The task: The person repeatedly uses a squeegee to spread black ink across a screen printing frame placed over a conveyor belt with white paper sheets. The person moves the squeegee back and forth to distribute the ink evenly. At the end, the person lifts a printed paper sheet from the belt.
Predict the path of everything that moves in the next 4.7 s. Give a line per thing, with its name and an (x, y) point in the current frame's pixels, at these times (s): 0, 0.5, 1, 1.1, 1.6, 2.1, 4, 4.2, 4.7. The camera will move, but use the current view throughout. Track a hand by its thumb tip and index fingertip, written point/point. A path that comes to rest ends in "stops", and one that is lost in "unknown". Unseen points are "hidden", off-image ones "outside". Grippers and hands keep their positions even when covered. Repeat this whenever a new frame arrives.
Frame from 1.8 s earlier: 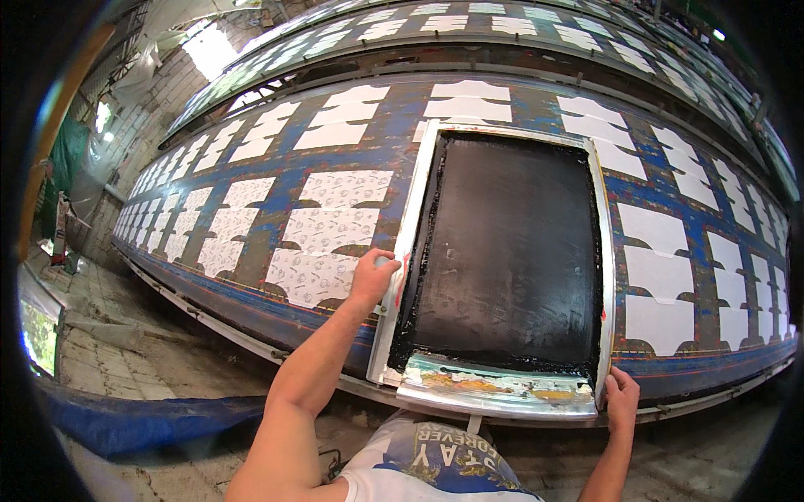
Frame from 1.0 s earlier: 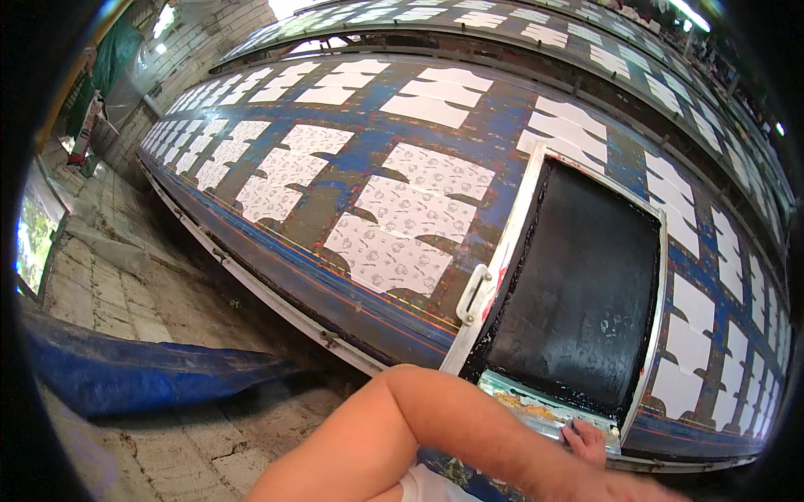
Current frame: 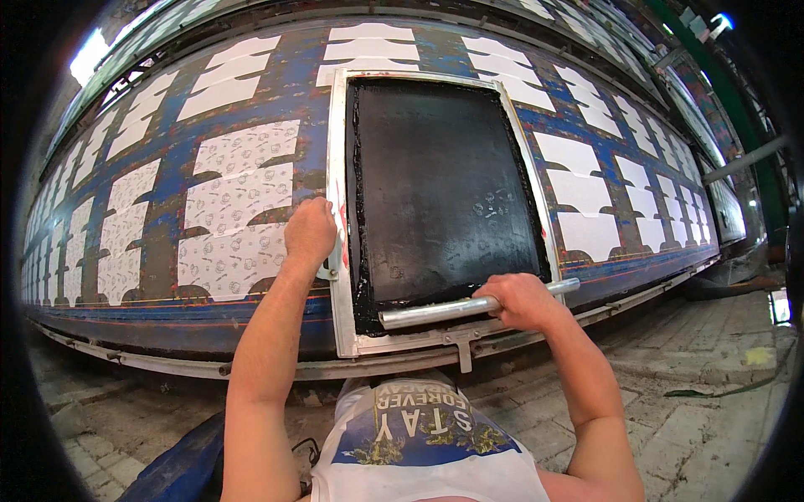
aluminium screen printing frame with black mesh: (442, 201) (439, 194) (441, 189) (442, 189) (437, 181) (433, 184) (441, 207) (418, 203) (409, 196)
metal-handled squeegee: (480, 305) (469, 302) (473, 209) (466, 172) (436, 90) (433, 92) (484, 330) (502, 324) (502, 324)
left hand: (327, 204)/(323, 208) (324, 202)/(325, 202) (323, 209)/(323, 204) (322, 211)/(321, 205) (318, 219)/(318, 212) (314, 221)/(314, 216) (302, 203)/(297, 212) (287, 203)/(277, 211) (281, 200)/(271, 209)
right hand: (500, 308)/(480, 297) (491, 311)/(471, 288) (487, 220)/(479, 210) (479, 181)/(470, 172) (446, 95)/(437, 91) (442, 96)/(435, 93) (498, 347)/(482, 331) (518, 338)/(514, 321) (540, 330)/(531, 307)

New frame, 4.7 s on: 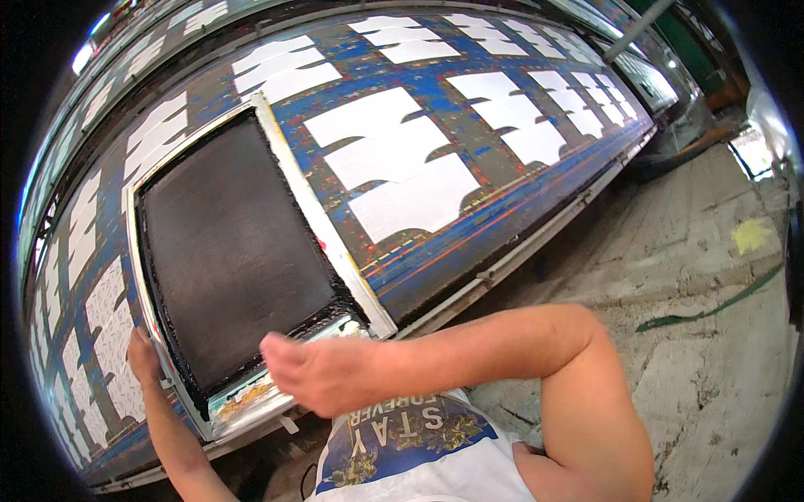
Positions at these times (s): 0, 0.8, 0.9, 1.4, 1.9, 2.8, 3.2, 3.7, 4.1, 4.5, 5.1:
aluminium screen printing frame with black mesh: (235, 257) (234, 252) (233, 249) (303, 185) (397, 154) (390, 164) (394, 161) (394, 162) (393, 163) (383, 161) (383, 165)
metal-handled squeegee: (279, 382) (284, 381) (285, 378) (382, 307) (484, 254) (478, 257) (475, 247) (466, 243) (436, 181) (360, 90) (351, 88)
left hand: (138, 327)/(141, 333) (147, 330)/(153, 341) (146, 330)/(152, 341) (177, 272)/(183, 281) (275, 224)/(275, 233) (301, 235)/(285, 229) (309, 232)/(300, 225) (308, 235)/(297, 226) (306, 242)/(296, 232) (307, 249)/(295, 239) (308, 255)/(295, 241)
right hand: (312, 387)/(286, 368) (382, 294)/(380, 283) (383, 291)/(378, 281) (456, 232)/(452, 224) (519, 200)/(513, 194) (508, 258)/(490, 246) (498, 243)/(475, 236) (489, 238)/(465, 228) (456, 179)/(436, 176) (372, 90)/(361, 90) (365, 87)/(356, 89)

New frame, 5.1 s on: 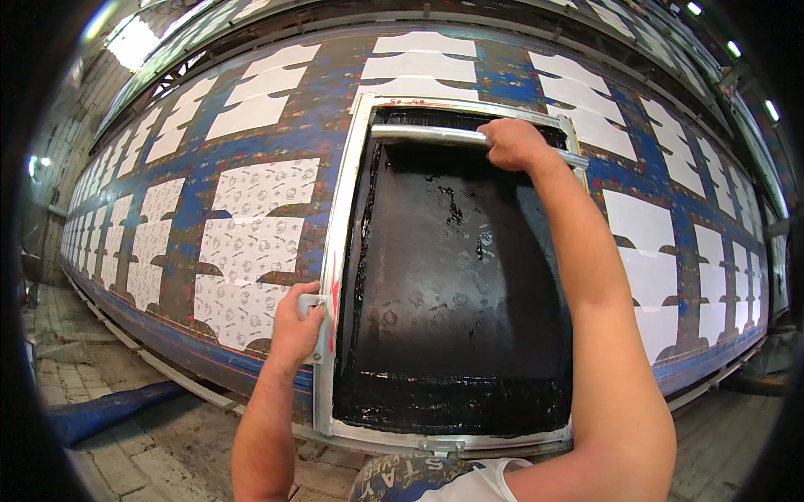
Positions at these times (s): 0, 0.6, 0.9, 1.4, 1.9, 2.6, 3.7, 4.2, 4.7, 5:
aluminium screen printing frame with black mesh: (461, 261) (464, 272) (469, 276) (471, 272) (473, 272) (480, 276) (607, 276) (647, 288) (653, 288) (639, 285)
metal-handled squeegee: (480, 142) (478, 317) (471, 393) (480, 398) (465, 420) (455, 418) (577, 409) (624, 403) stops
left hand: (319, 311)/(319, 287) (323, 299)/(324, 278) (326, 295)/(327, 275) (330, 283)/(331, 266) (320, 286)/(321, 269) (305, 265)/(304, 279) (443, 262)/(438, 267) (552, 294)/(543, 293) (573, 298)/(558, 294) (566, 298)/(548, 290)
right hand: (497, 149)/(488, 145) (499, 333)/(482, 315) (491, 411)/(473, 390) (497, 421)/(478, 404) (484, 452)/(468, 432) (566, 395)/(574, 372) (656, 361)/(654, 353) (680, 360)/(678, 355) (682, 363)/(680, 354) (680, 378)/(688, 361)

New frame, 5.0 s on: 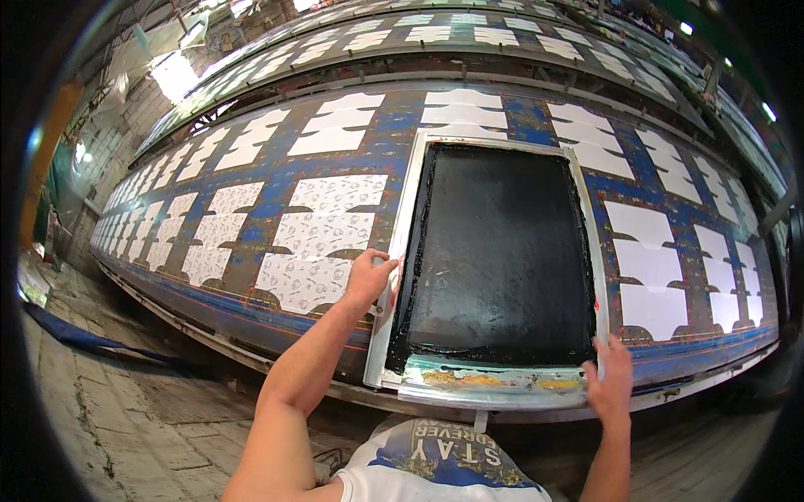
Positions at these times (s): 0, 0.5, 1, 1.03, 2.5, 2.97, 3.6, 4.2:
metal-handled squeegee: (496, 385) (512, 379) (513, 356) (511, 358) (510, 166) (512, 266) (503, 377) (504, 389)
left hand: (393, 263)/(386, 259) (393, 273)/(395, 258) (394, 270)/(396, 254) (394, 270)/(395, 254) (386, 285)/(383, 266) (387, 280)/(386, 262) (391, 273)/(390, 255) (389, 274)/(388, 256)
right hand: (585, 372)/(594, 348) (526, 397)/(509, 372) (522, 366)/(506, 346) (521, 370)/(505, 348) (513, 167)/(504, 165) (524, 266)/(506, 253) (513, 382)/(499, 359) (513, 403)/(498, 374)

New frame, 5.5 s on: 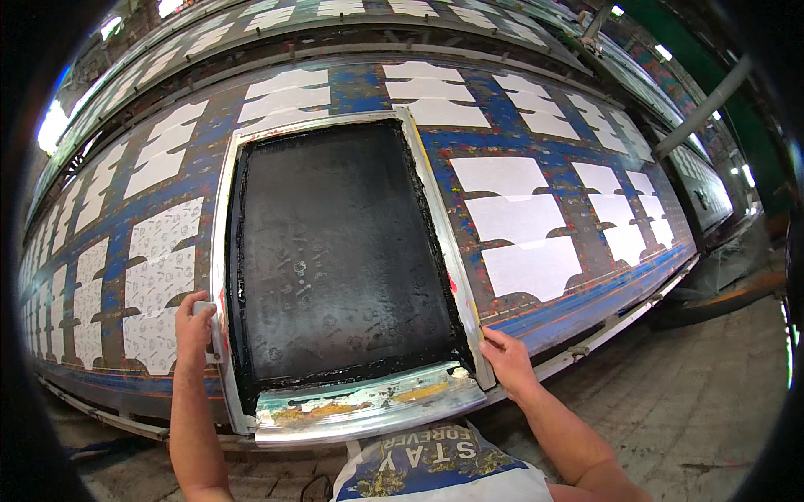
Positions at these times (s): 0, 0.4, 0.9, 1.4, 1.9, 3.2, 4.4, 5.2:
aluminium screen printing frame with black mesh: (339, 257) (365, 240) (494, 223) (527, 222) (528, 226) (513, 228) (511, 221) (516, 231)
metal-handled squeegee: (371, 407) (385, 394) (520, 349) (555, 340) (556, 334) (563, 318) (492, 137) (534, 235)
left hand: (210, 308)/(206, 295) (198, 276)/(202, 273) (360, 253)/(349, 248) (429, 256)/(414, 253) (435, 256)/(418, 255) (419, 268)/(404, 243) (438, 279)/(417, 253) (429, 284)/(413, 257)
right hand: (478, 344)/(479, 330) (507, 319)/(504, 308) (588, 290)/(585, 282) (605, 288)/(601, 280) (609, 290)/(605, 278) (567, 322)/(557, 308) (500, 141)/(485, 134) (544, 238)/(528, 228)

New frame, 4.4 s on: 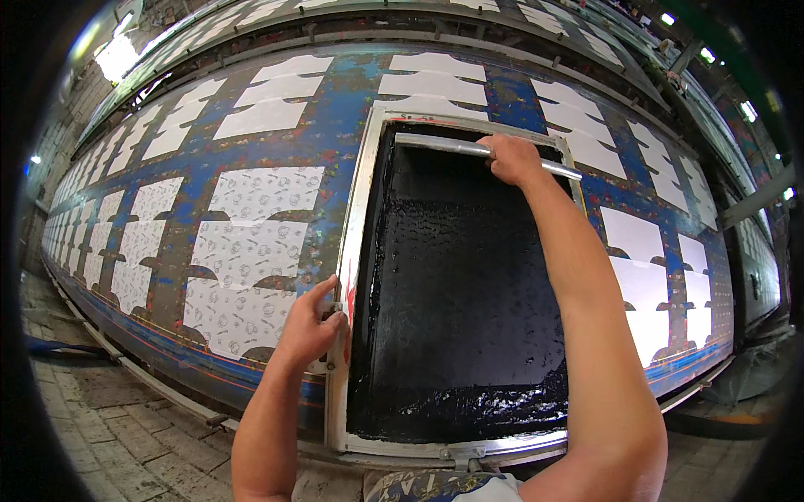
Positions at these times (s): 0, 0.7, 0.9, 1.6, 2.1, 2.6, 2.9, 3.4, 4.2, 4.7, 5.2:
aluminium screen printing frame with black mesh: (469, 270) (478, 282) (473, 286) (480, 290) (480, 286) (476, 278) (477, 281) (469, 275) (476, 281) (478, 288) (479, 289)
metal-handled squeegee: (487, 153) (491, 297) (489, 336) (482, 431) (485, 435) (506, 372) (507, 258) (491, 157) (492, 353) (482, 430) (482, 434)
left hand: (339, 315)/(333, 280) (334, 317)/(331, 282) (336, 308)/(332, 272) (342, 301)/(336, 266) (341, 295)/(336, 261) (339, 297)/(335, 263) (340, 306)/(334, 270) (335, 317)/(330, 282) (328, 307)/(327, 273) (334, 301)/(333, 266) (337, 299)/(334, 264)
right hand: (497, 159)/(479, 148) (506, 305)/(484, 286) (506, 344)/(487, 320) (500, 435)/(481, 416) (504, 440)/(482, 422) (519, 377)/(500, 358) (516, 266)/(498, 243) (501, 163)/(486, 157) (502, 359)/(495, 347) (490, 440)/(479, 419) (488, 448)/(475, 428)

